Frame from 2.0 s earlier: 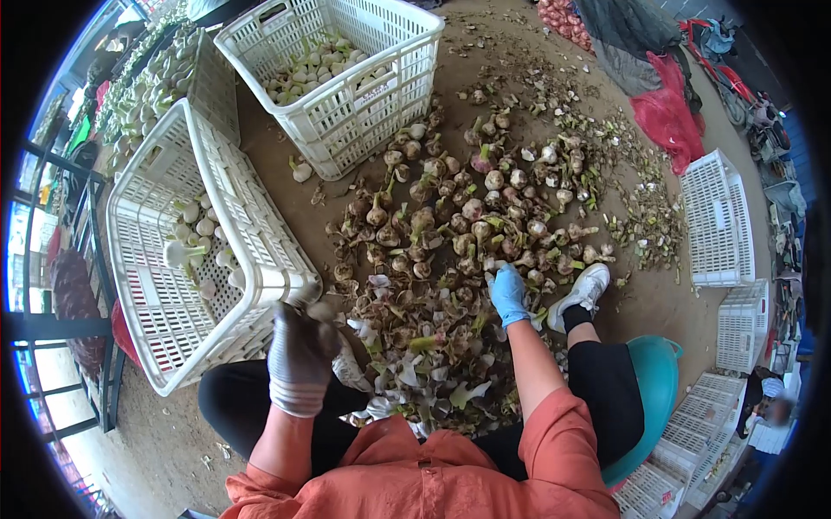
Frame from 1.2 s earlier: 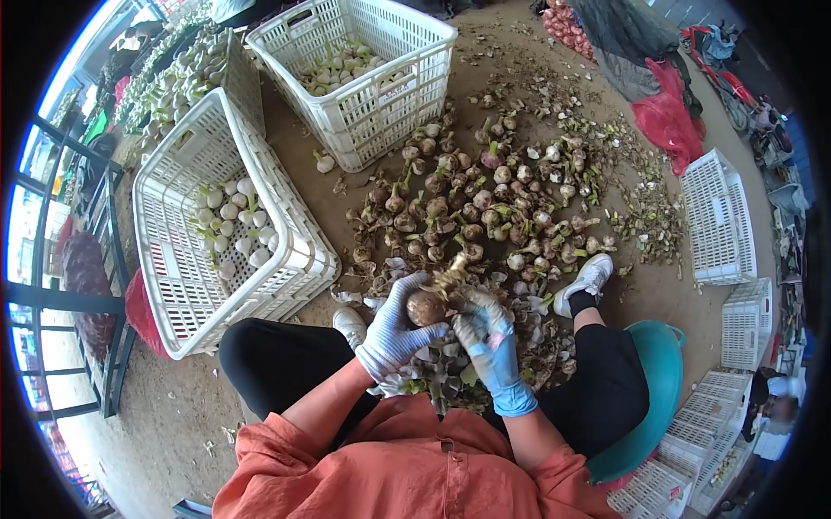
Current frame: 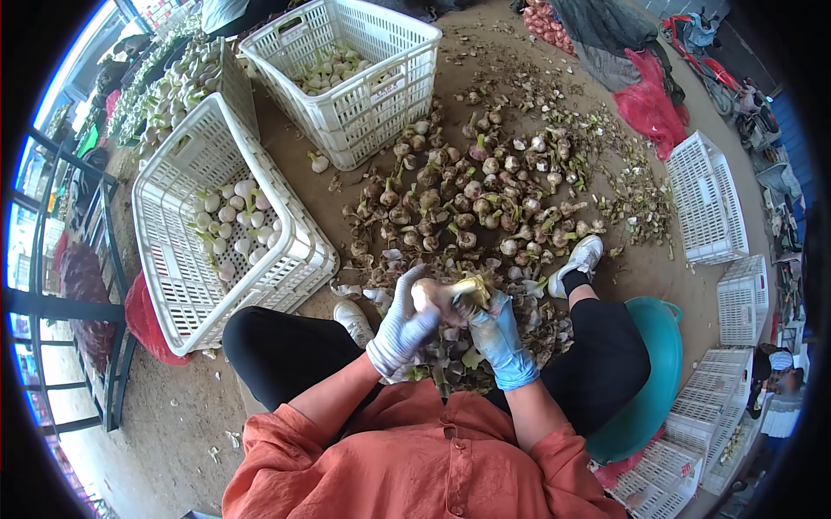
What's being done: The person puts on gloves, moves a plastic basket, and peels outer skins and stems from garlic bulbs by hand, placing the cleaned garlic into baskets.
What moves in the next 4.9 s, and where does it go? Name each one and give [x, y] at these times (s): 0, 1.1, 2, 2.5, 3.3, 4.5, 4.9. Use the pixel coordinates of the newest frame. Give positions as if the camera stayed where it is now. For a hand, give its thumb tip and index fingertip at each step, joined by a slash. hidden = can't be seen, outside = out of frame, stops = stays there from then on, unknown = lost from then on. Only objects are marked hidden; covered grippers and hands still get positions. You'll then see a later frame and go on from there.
garlic bulb with stem: [430, 296] [445, 301] [356, 233] hidden hidden hidden hidden
garlic bulb with stem: [466, 239] [466, 239] [466, 239] [463, 233] [431, 303] [441, 300] [453, 304]
left hand: [428, 301]/[431, 271] [439, 326]/[444, 314] [328, 257]/[343, 249] [393, 247]/[400, 248] [448, 326]/[428, 280] [436, 326]/[436, 315] [438, 320]/[434, 309]
right hand: [456, 307]/[455, 293] [473, 310]/[482, 288] [461, 273]/[462, 269] [462, 243]/[469, 234] [466, 298]/[460, 276] [464, 315]/[472, 292] [491, 285]/[500, 286]

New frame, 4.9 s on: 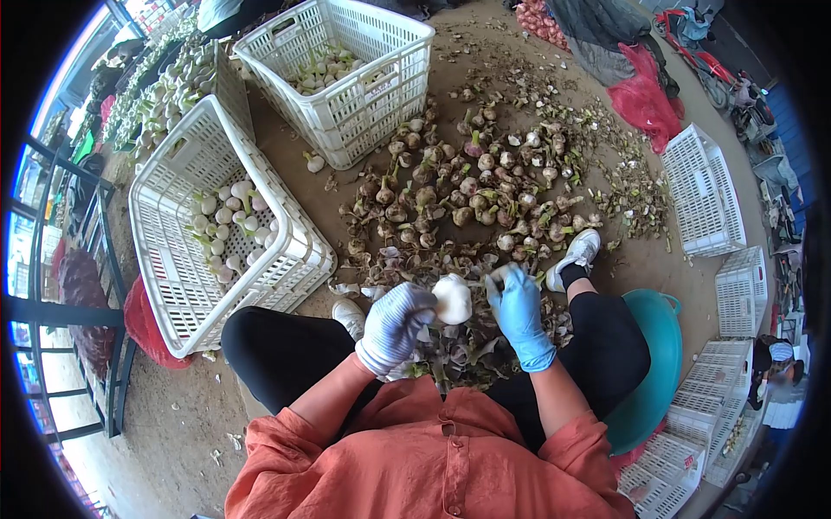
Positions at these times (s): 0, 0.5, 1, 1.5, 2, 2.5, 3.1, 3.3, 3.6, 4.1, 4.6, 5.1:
garlic bulb with stem: [451, 298] [415, 272] [403, 270] hidden hidden hidden hidden hidden hidden hidden hidden hidden
garlic bulb with stem: [462, 215] [462, 215] [462, 215] [462, 210] [429, 258] [443, 307] [430, 295] [417, 291] [430, 294] [441, 310] [460, 316] [418, 276]
left hand: [436, 315]/[432, 303] [383, 265]/[385, 270] [370, 263]/[373, 272] [344, 222]/[359, 221] [438, 290]/[416, 229] [439, 314]/[446, 285] [446, 326]/[419, 262] [405, 289]/[414, 263] [429, 304]/[405, 267] [433, 339]/[439, 325] [434, 325]/[433, 312] [372, 265]/[389, 272]
right hand: [488, 279]/[497, 280] [462, 323]/[458, 305] [459, 281]/[461, 274] [452, 210]/[456, 205] [441, 248]/[436, 238] [468, 293]/[456, 287] [453, 296]/[456, 277] [445, 312]/[444, 294] [453, 327]/[448, 309] [509, 312]/[514, 299] [499, 284]/[497, 279] [443, 289]/[450, 270]

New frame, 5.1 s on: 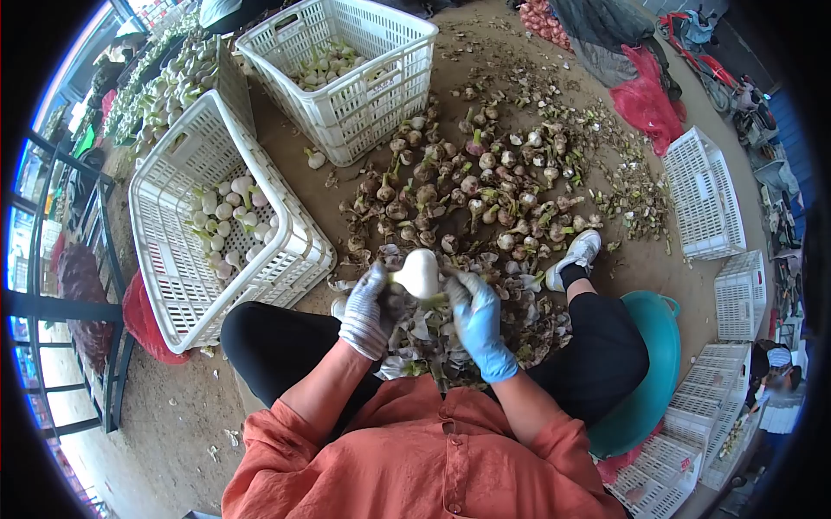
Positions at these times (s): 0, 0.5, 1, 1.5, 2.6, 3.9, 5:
garlic bulb with stem: [449, 243] [449, 239] [413, 252] [434, 305] [428, 290] [440, 288] [433, 299]
left hand: [372, 262]/[389, 269] [359, 241]/[375, 234] [430, 284]/[397, 245] [435, 314]/[439, 279] [429, 299]/[419, 291] [414, 274]/[414, 283] [438, 308]/[429, 316]
right hand: [443, 287]/[450, 268] [449, 250]/[451, 235] [421, 275]/[418, 246] [448, 295]/[447, 282] [461, 305]/[458, 293] [444, 324]/[450, 281] [456, 310]/[463, 300]

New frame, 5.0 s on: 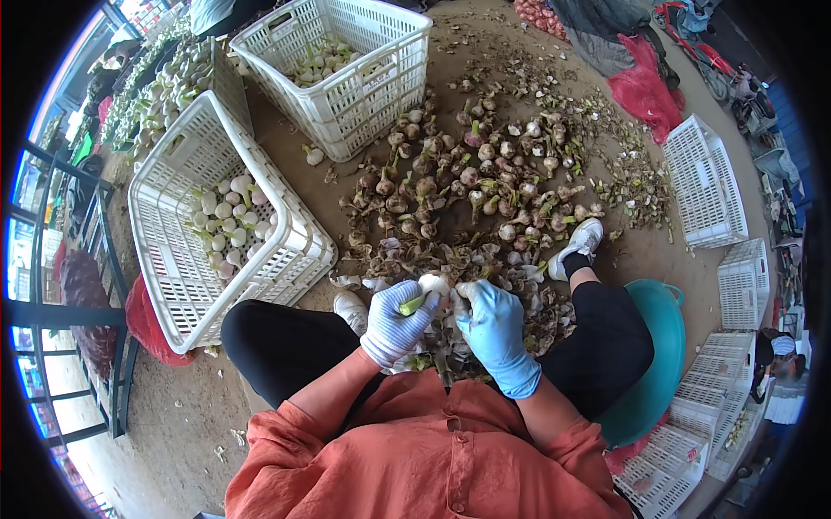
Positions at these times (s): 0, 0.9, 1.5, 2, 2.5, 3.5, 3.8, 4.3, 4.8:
garlic bulb with stem: hidden hidden [426, 262] [438, 292] [439, 296] [439, 300] [436, 291] [447, 282] [452, 284]
left hand: [439, 299]/[431, 307] [337, 224]/[360, 231] [444, 283]/[421, 244] [433, 303]/[440, 276] [442, 312]/[442, 276] [412, 274]/[423, 274] [437, 291]/[419, 278] [439, 308]/[441, 299] [423, 316]/[440, 298]
right hand: [458, 301]/[465, 290] [464, 255]/[465, 254] [454, 284]/[451, 254] [463, 285]/[456, 281] [459, 291]/[452, 282] [465, 298]/[458, 287] [462, 297]/[465, 284] [462, 305]/[474, 273] [492, 267]/[499, 258]

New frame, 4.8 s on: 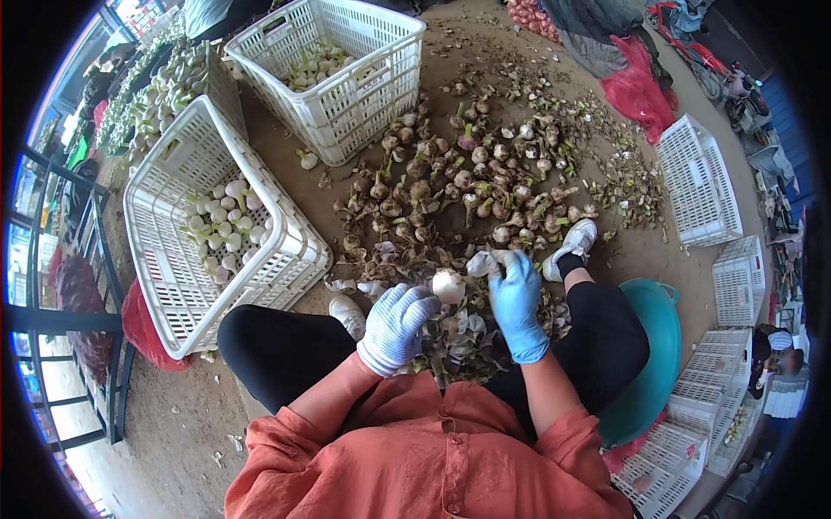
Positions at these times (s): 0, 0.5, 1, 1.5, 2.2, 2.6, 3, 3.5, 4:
garlic bulb with stem: [447, 287] [453, 287] [464, 297] [465, 305] hidden hidden hidden hidden hidden
garlic bulb with stem: hidden hidden hidden hidden [472, 241] [422, 275] [435, 296] [411, 289] [423, 275]
left hand: [419, 318]/[435, 301] [432, 325]/[447, 310] [431, 333]/[452, 319] [428, 316]/[439, 305] [432, 275]/[410, 234] [429, 294]/[423, 251] [423, 304]/[436, 273] [395, 270]/[422, 256] [411, 281]/[401, 275]
right hand: [486, 269]/[494, 260] [476, 294]/[482, 276] [474, 297]/[478, 275] [467, 280]/[462, 275] [482, 237]/[484, 233] [446, 262]/[437, 252] [443, 285]/[441, 288] [442, 293]/[435, 287] [472, 275]/[474, 268]

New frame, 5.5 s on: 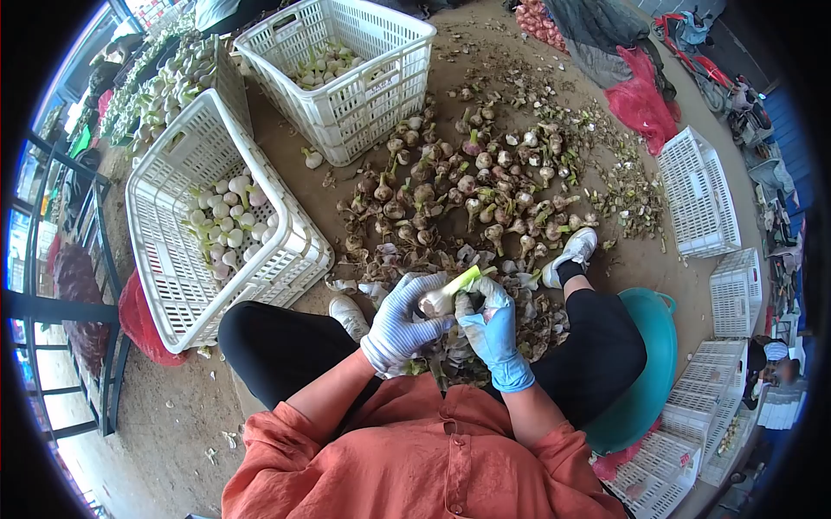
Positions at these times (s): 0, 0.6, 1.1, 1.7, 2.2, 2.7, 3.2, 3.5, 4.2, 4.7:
garlic bulb with stem: [436, 304] [439, 289] [436, 286] [454, 295] [433, 268] hidden hidden hidden hidden hidden
garlic bulb with stem: hidden hidden hidden [528, 243] [528, 243] [528, 243] [468, 235] [453, 282] [440, 295] [443, 281]
left hand: [450, 322]/[446, 280] [445, 306]/[420, 268] [430, 310]/[433, 299] [433, 327]/[446, 314] [401, 257]/[402, 259] [420, 196]/[419, 194] [460, 282]/[458, 226] [454, 303]/[457, 262] [457, 321]/[439, 271] [451, 302]/[426, 272]
right hand: [456, 299]/[458, 283] [456, 294]/[454, 286] [468, 296]/[481, 271] [476, 276]/[481, 269] [450, 312]/[452, 291] [516, 255]/[525, 260] [479, 251]/[481, 248] [467, 277]/[464, 265] [464, 292]/[464, 275] [454, 296]/[458, 286]

